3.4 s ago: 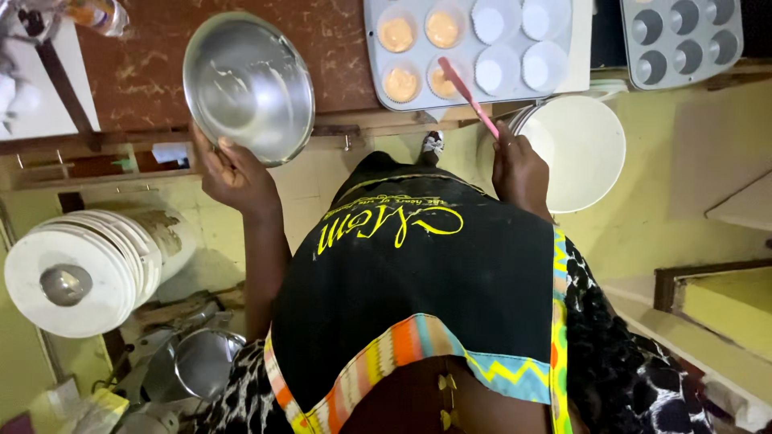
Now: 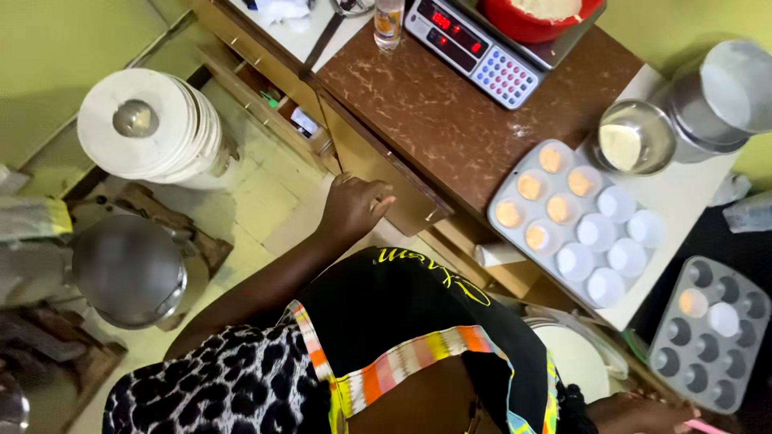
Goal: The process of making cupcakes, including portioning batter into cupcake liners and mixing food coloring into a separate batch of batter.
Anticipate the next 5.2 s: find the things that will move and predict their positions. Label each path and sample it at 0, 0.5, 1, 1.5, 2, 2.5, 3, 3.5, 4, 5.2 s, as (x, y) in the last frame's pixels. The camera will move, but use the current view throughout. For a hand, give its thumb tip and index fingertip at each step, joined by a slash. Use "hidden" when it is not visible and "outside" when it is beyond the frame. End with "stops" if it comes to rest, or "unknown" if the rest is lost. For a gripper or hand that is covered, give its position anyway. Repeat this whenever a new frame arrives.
pink spatula: (706, 427) (700, 259) (443, 108) (437, 45) (472, 46) (453, 67) (532, 68) (492, 86) (528, 75) (434, 46)
white paper towel: (285, 12) (285, 12) (286, 8) (405, 38) (445, 46) (444, 65) (448, 82) (435, 79) (442, 97) (421, 42)
left hand: (392, 199)/(390, 189) (365, 123)/(361, 106) (290, 23)/outside (407, 31)/(414, 26) (446, 59)/(438, 68) (434, 39)/(446, 62) (416, 55)/(430, 68) (408, 49)/(415, 65) (411, 72)/(423, 78) (407, 57)/(423, 59)
right hand: (688, 411)/(687, 396) (677, 242)/(670, 251) (445, 135)/(452, 138) (417, 93)/(415, 93) (446, 102)/(440, 113) (442, 121)/(443, 131) (463, 103)/(469, 110) (441, 136)/(452, 127) (462, 110)/(467, 117) (417, 98)/(414, 121)

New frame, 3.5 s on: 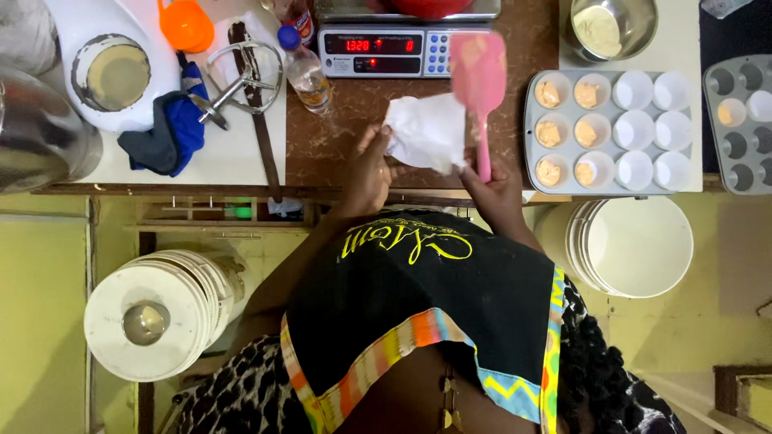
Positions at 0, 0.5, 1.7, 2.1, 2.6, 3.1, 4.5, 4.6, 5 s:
pink spatula: (480, 96) (519, 71) (414, 110) (411, 97) (413, 89) (395, 87) (411, 154) (411, 158) (670, 71)
white paper towel: (426, 131) (445, 143) (409, 122) (410, 124) (414, 120) (409, 120) (361, 118) (345, 120) (249, 147)
left hand: (387, 127)/(398, 131) (401, 141)/(408, 133) (410, 148)/(413, 130) (433, 149)/(428, 153) (379, 113)/(401, 111) (418, 149)/(413, 133) (376, 109)/(369, 141) (322, 112)/(325, 127) (242, 145)/(254, 145)
right hand: (463, 172)/(467, 158) (473, 142)/(481, 144) (437, 171)/(442, 188) (432, 158)/(420, 179) (438, 157)/(420, 175) (422, 156)/(414, 189) (455, 194)/(459, 192) (464, 196)/(467, 189) (648, 80)/(629, 80)

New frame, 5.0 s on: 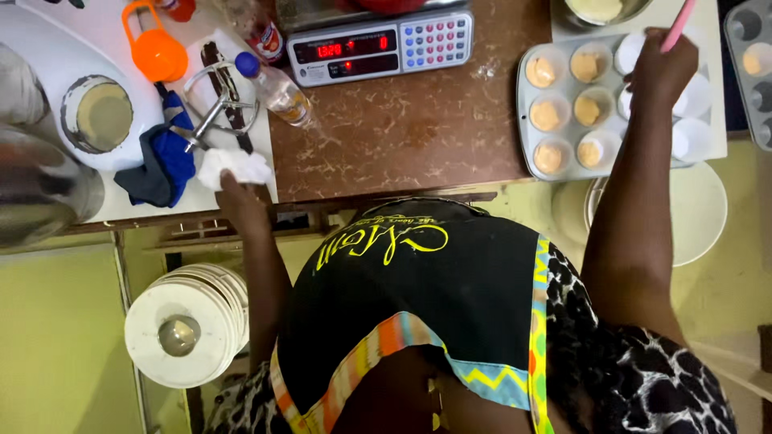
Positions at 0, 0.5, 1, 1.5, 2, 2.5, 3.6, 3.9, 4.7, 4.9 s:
pink spatula: (679, 24) outside (540, 39) (435, 121) (429, 138) (428, 120) (491, 124) stops
white paper towel: (234, 169) (190, 175) (195, 170) stops
small steel bowl of batter: (603, 6) outside (455, 106) (423, 116) stops
red food coloring bottle: (259, 30) (259, 30) (259, 30) (259, 30) (169, 14) (233, 175) (415, 172) (418, 165) (390, 162) (386, 160)
blue bottle cap: hidden outside outside outside outside (202, 136) (458, 148) (465, 141) (432, 143) (433, 142)
left hand: (225, 170)/(238, 166) (203, 167)/(158, 183) (271, 128)/(209, 120) (238, 75)/(199, 53) (217, 17)/(175, 7) (276, 173)/(218, 164) (413, 190)/(394, 156) (414, 184)/(397, 148) (375, 184)/(364, 143) (374, 182)/(363, 140)
right hand: (654, 38)/(633, 39) outside/(650, 4) (512, 108)/(514, 105) (467, 146)/(476, 128) (453, 193)/(462, 183) (486, 142)/(474, 133) (471, 154)/(480, 162) (465, 142)/(484, 159) (439, 150)/(441, 128) (438, 159)/(434, 131)

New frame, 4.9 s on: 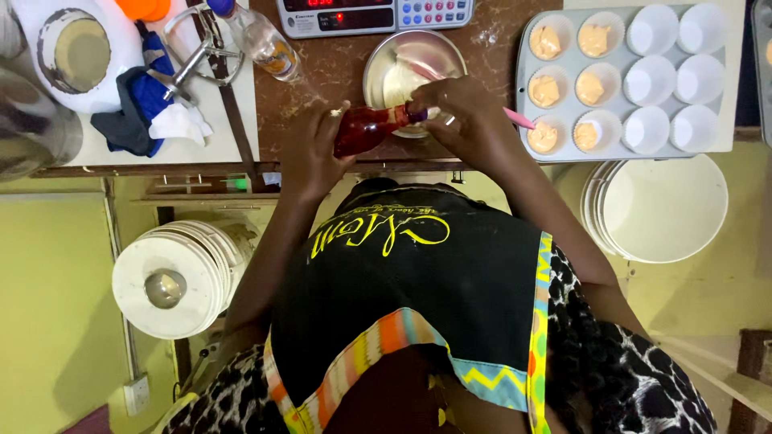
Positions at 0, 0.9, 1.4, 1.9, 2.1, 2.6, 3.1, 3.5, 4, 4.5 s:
pink spatula: (437, 80) (448, 73) (468, 55) (470, 63) stops
red food coloring bottle: (370, 127) (356, 99) (359, 98) (360, 97) (360, 97) (361, 94) stops
blue bottle cap: (417, 111) (443, 106) (478, 68) (471, 80) stops
left hand: (358, 150)/(346, 103) (343, 121)/(331, 85) (334, 121)/(332, 77) (335, 125)/(335, 76) (335, 124)/(333, 76) (333, 116)/(333, 80) (333, 119)/(334, 73) stops
right hand: (420, 129)/(418, 98) (436, 123)/(438, 95) (472, 83)/(476, 59) (463, 93)/(472, 68) (461, 93)/(473, 70) stops

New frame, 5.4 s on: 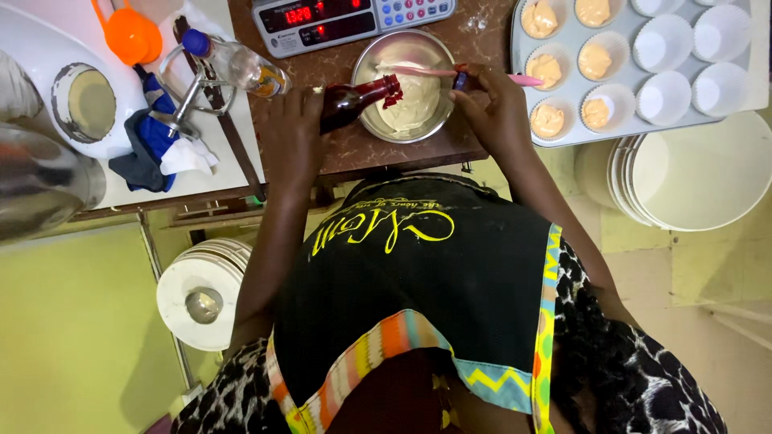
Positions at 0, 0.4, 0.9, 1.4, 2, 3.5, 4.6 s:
pink spatula: (449, 74) (446, 74) (371, 88) (371, 88) (371, 88) (425, 89) (419, 90)
red food coloring bottle: (350, 102) (349, 102) (358, 115) (355, 121) (358, 130) outside outside
blue bottle cap: (461, 81) (458, 81) (422, 82) (401, 89) (384, 113) hidden hidden
left hand: (324, 131)/(318, 92) (326, 134)/(316, 90) (353, 144)/(339, 99) (365, 152)/(339, 99) (360, 157)/(335, 108) (243, 106)/(250, 109) (356, 84)/(362, 57)
right hand: (451, 95)/(458, 69) (449, 95)/(456, 68) (418, 101)/(418, 73) (398, 94)/(418, 90) (379, 126)/(388, 103) (457, 121)/(457, 110) (460, 135)/(457, 115)

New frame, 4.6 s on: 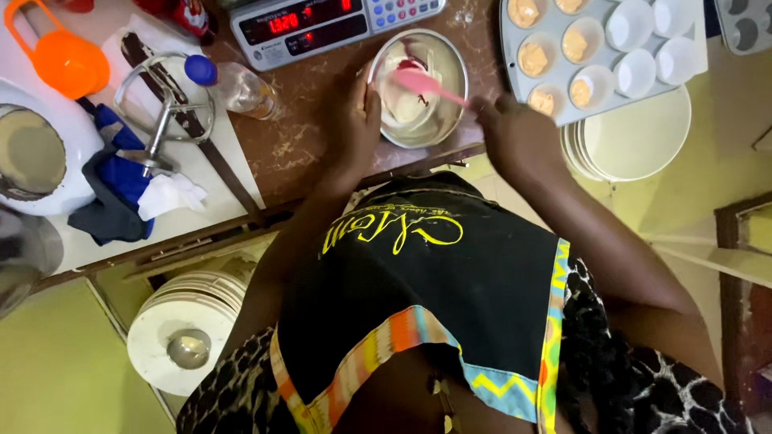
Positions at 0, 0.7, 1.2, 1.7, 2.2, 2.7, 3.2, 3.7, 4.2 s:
pink spatula: (428, 87) (437, 94) (441, 120) (421, 95) (419, 86) (436, 73) (434, 83) (421, 112) (422, 103)
small steel bowl of batter: (417, 89) (410, 93) (411, 88) (415, 96) (404, 85) (414, 86) (415, 82) (413, 80) (410, 75)
right hand: (482, 128)/(473, 108) (478, 129)/(466, 118) (481, 141)/(475, 139) (484, 117)/(467, 98) (479, 126)/(469, 114) (467, 113)/(475, 112) (463, 102)/(473, 123) (457, 134)/(459, 138) (467, 127)/(464, 125)

